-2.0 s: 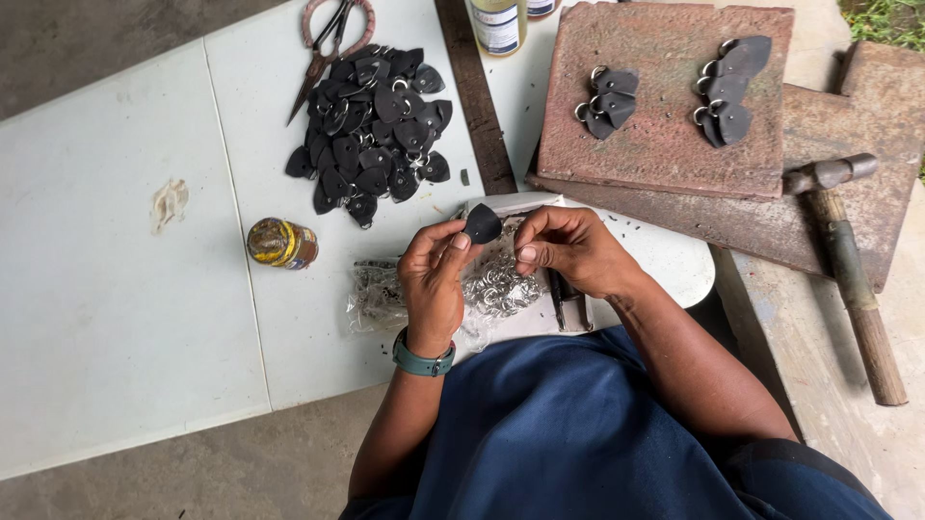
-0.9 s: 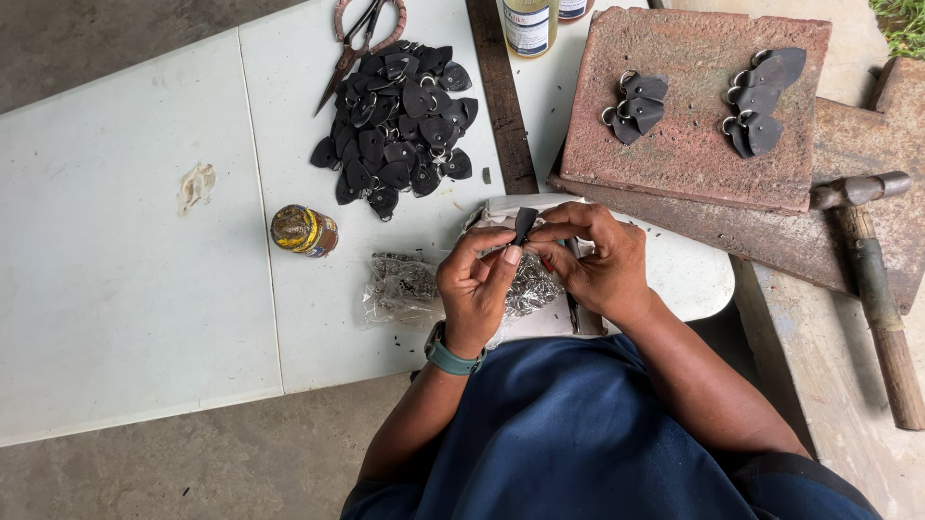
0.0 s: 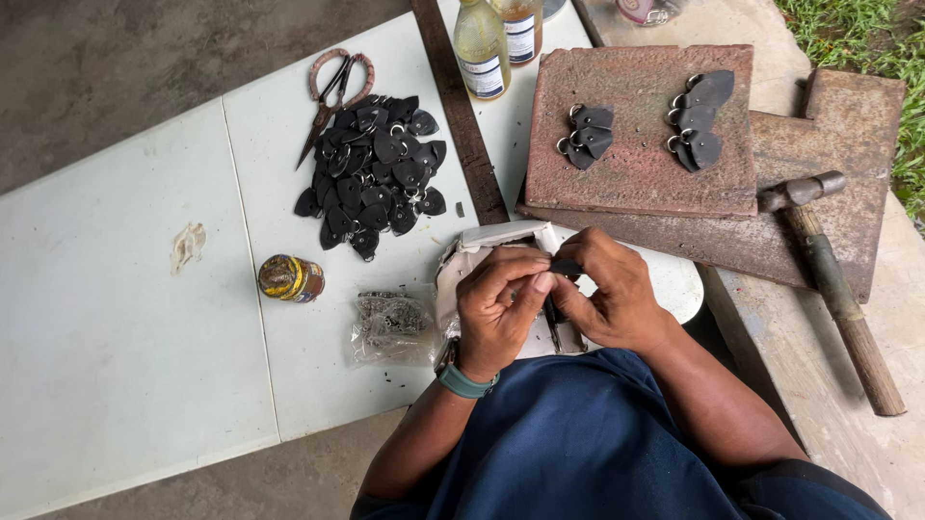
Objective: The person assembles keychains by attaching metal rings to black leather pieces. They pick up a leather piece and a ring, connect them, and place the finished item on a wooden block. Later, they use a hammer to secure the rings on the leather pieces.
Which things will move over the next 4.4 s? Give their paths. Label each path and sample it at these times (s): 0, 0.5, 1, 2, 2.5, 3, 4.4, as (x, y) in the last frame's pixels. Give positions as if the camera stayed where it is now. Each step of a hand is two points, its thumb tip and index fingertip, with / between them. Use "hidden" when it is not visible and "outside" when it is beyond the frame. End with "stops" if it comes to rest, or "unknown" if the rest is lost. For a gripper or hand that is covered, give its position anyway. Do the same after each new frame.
black leather piece with ring: (565, 269) (594, 267) (590, 220) (581, 176) stops
black leather piece with ring: (704, 149) (704, 149) (704, 149) hidden hidden hidden (657, 185)
left hand: (546, 278)/(545, 263) (576, 273)/(575, 250) (577, 229)/(572, 221) (726, 228)/(740, 214) (681, 249)/(665, 242) (720, 226)/(733, 203) (637, 191)/(626, 164)
right hand: (548, 280)/(559, 264) (582, 274)/(602, 261) (593, 252)/(601, 218) (816, 188)/(702, 126) (864, 167)/(755, 104) (828, 184)/(709, 115) (647, 217)/(698, 120)

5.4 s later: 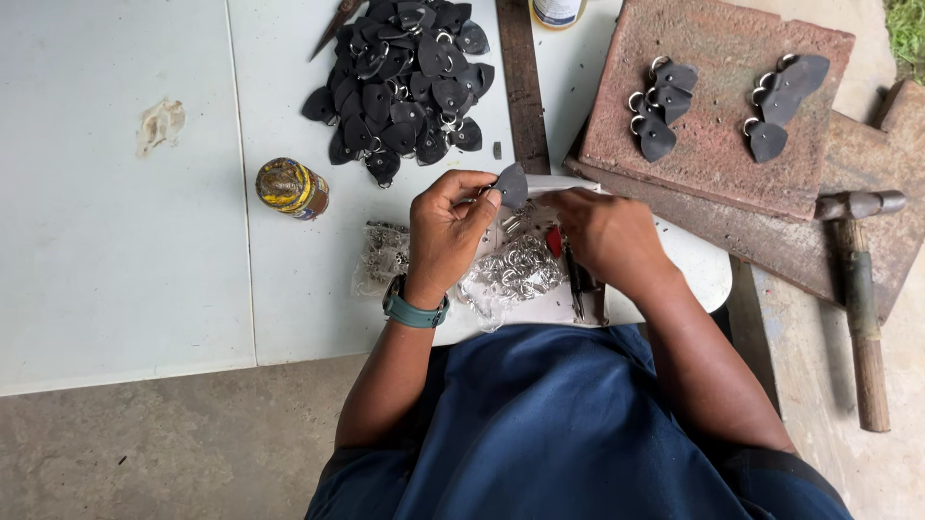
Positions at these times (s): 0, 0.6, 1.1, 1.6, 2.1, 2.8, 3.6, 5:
black leather piece with ring: (510, 185) (514, 187) (548, 189) (564, 193) (585, 203) (593, 212) (579, 192) (603, 231)
left hand: (495, 190)/(495, 174) (499, 196)/(496, 180) (533, 208)/(531, 189) (548, 217)/(547, 199) (557, 215)/(559, 197) (563, 219)/(565, 197) (555, 212)/(556, 194) (577, 245)/(573, 219)
right hand: (565, 216)/(548, 198) (543, 217)/(539, 209) (557, 215)/(561, 207) (563, 214)/(574, 205) (570, 223)/(604, 171) (582, 230)/(615, 179) (575, 212)/(591, 202) (585, 240)/(632, 200)

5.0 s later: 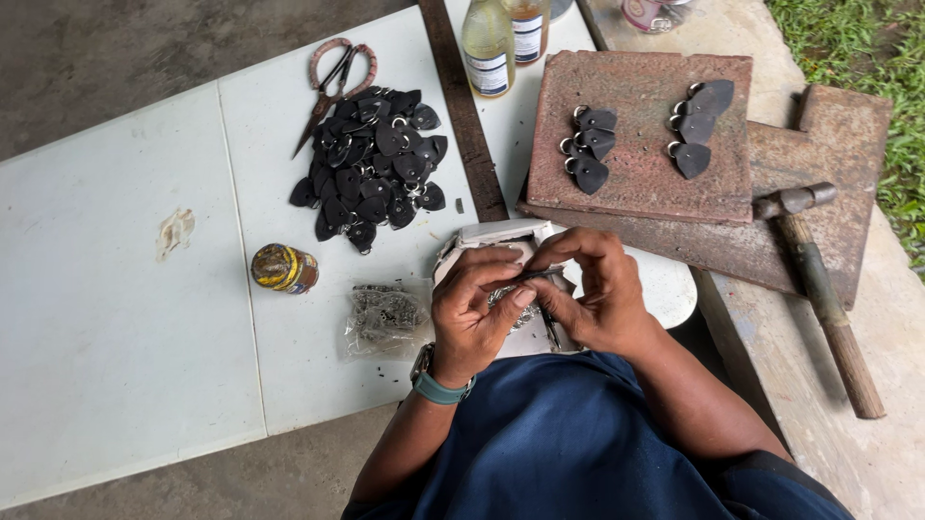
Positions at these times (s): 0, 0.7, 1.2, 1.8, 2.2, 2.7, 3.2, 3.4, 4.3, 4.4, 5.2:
black leather piece with ring: (536, 274) (609, 177) (595, 181) (575, 187) stops
black leather piece with ring: (691, 160) (685, 169) (680, 184) (466, 266) (458, 272) (471, 271) (493, 274) (498, 274) (516, 286) (516, 288) (569, 228)
left hand: (523, 291)/(515, 270) (588, 180)/(582, 168) (622, 178)/(620, 150) (462, 275)/(455, 260) (450, 281)/(443, 266) (460, 282)/(455, 266) (484, 295)/(478, 282) (491, 298)/(485, 287) (498, 301)/(491, 295) (500, 304)/(494, 293) (551, 231)/(546, 222)
right hand: (530, 286)/(556, 246) (662, 189)/(685, 160) (660, 195)/(675, 176) (515, 276)/(511, 260) (484, 280)/(486, 266) (507, 290)/(504, 288) (503, 295)/(524, 267) (506, 295)/(529, 267) (510, 303)/(523, 260) (506, 303)/(512, 281) (582, 239)/(589, 214)

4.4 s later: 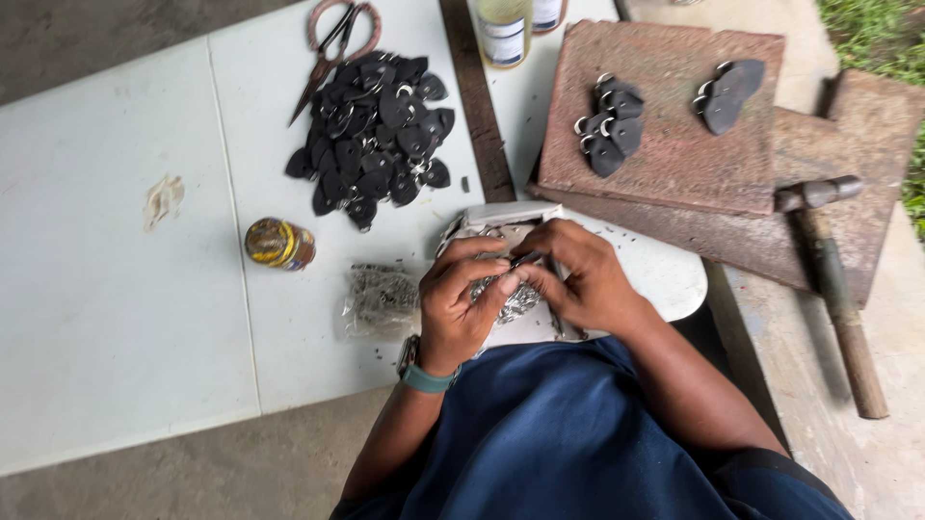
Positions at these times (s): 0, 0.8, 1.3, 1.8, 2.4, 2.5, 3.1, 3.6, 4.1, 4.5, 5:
black leather piece with ring: (528, 260) (587, 195) (648, 125) (652, 124) stops
black leather piece with ring: (721, 113) (721, 113) (721, 113) (699, 135) (462, 236) (459, 243) (459, 247) (481, 247) (496, 248) (499, 243) (510, 248)
left hand: (511, 276)/(504, 265) (568, 198)/(563, 188) (646, 139)/(639, 120) (679, 149)/(664, 134) (462, 245)/(451, 230) (458, 256)/(447, 241) (457, 257)/(446, 241) (475, 261)/(468, 245) (487, 260)/(482, 246) (494, 262)/(486, 247) (509, 270)/(502, 259)
right hand: (517, 274)/(524, 251) (601, 208)/(611, 180) (669, 189)/(695, 182) (669, 192)/(680, 193) (531, 245)/(550, 257) (518, 248)/(541, 259) (494, 277)/(494, 265) (528, 253)/(524, 246) (527, 253)/(522, 245) (518, 262)/(524, 243) (518, 265)/(534, 227)

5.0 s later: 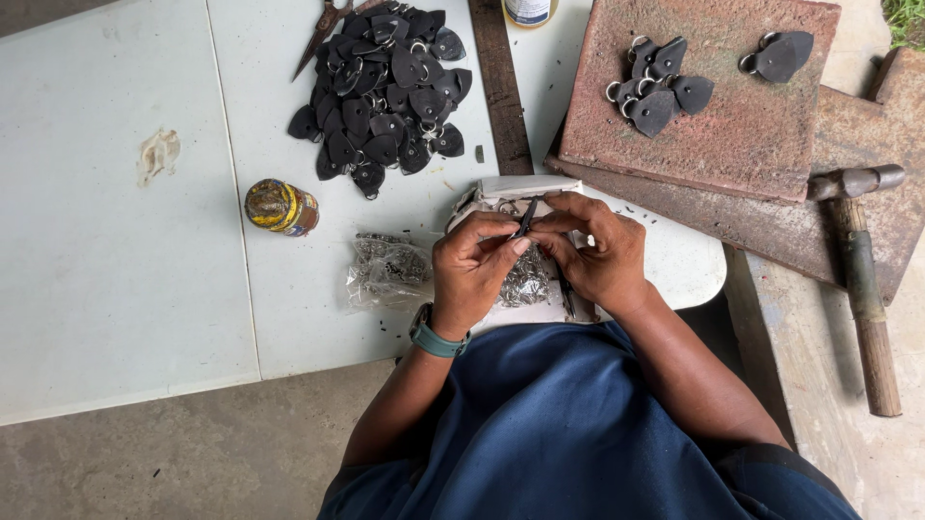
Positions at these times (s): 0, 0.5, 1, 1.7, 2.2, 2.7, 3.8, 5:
black leather piece with ring: (528, 218) (542, 238) (548, 248) (614, 174) hidden hidden (593, 213) (682, 123)
black leather piece with ring: (776, 62) (776, 62) (776, 62) (776, 62) (776, 62) (751, 103) (534, 227) (484, 229)
left hand: (524, 240)/(517, 229) (532, 253)/(525, 229) (537, 258)/(538, 234) (597, 180)/(591, 158) (722, 88)/(723, 60) (730, 113)/(721, 99) (523, 238)/(519, 218) (478, 239)/(467, 222)
right hand: (533, 236)/(553, 198) (528, 248)/(540, 230) (531, 257)/(549, 238) (643, 185)/(647, 159) (743, 151)/(746, 143) (758, 147)/(784, 128) (591, 230)/(584, 199) (510, 221)/(510, 214)

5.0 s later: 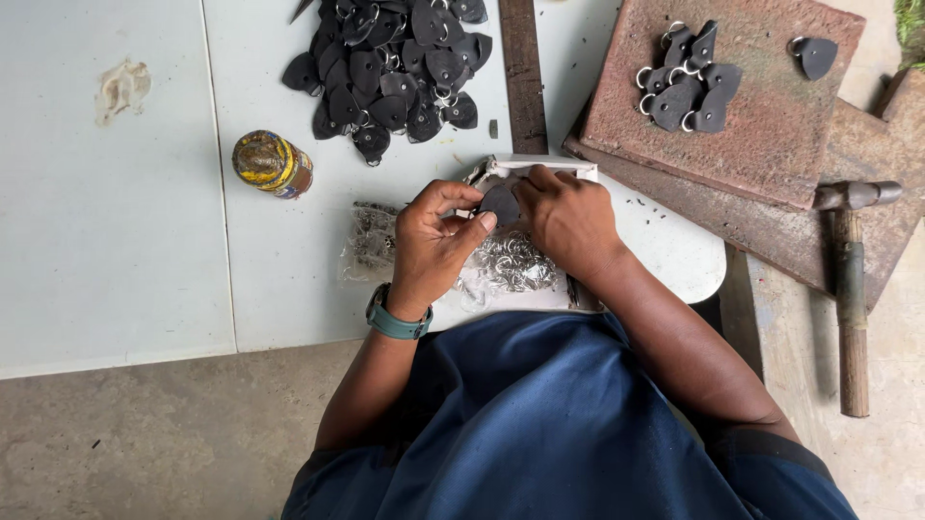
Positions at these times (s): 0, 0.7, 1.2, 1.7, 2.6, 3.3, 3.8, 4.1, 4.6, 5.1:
black leather piece with ring: (499, 205) (494, 202) (505, 208) (515, 208) (540, 217) (571, 237) (705, 127) (701, 122) (694, 113) (688, 105)
black leather piece with ring: (817, 58) (817, 58) (817, 58) (817, 58) (817, 58) (817, 58) (817, 58) (814, 69) (807, 117) (516, 176)
left hand: (490, 216)/(479, 196) (485, 215)/(472, 194) (498, 218)/(487, 199) (500, 221)/(495, 207) (525, 237)/(521, 227) (550, 244)/(548, 234) (700, 115)/(699, 100) (782, 84)/(779, 62) (796, 124)/(794, 96) (513, 185)/(502, 172)
right hand: (520, 200)/(521, 192) (523, 201)/(526, 190) (547, 225)/(544, 211) (549, 226)/(546, 221) (537, 228)/(568, 197) (553, 253)/(562, 235) (736, 176)/(743, 166) (733, 182)/(746, 196) (797, 168)/(761, 182) (643, 198)/(664, 239)

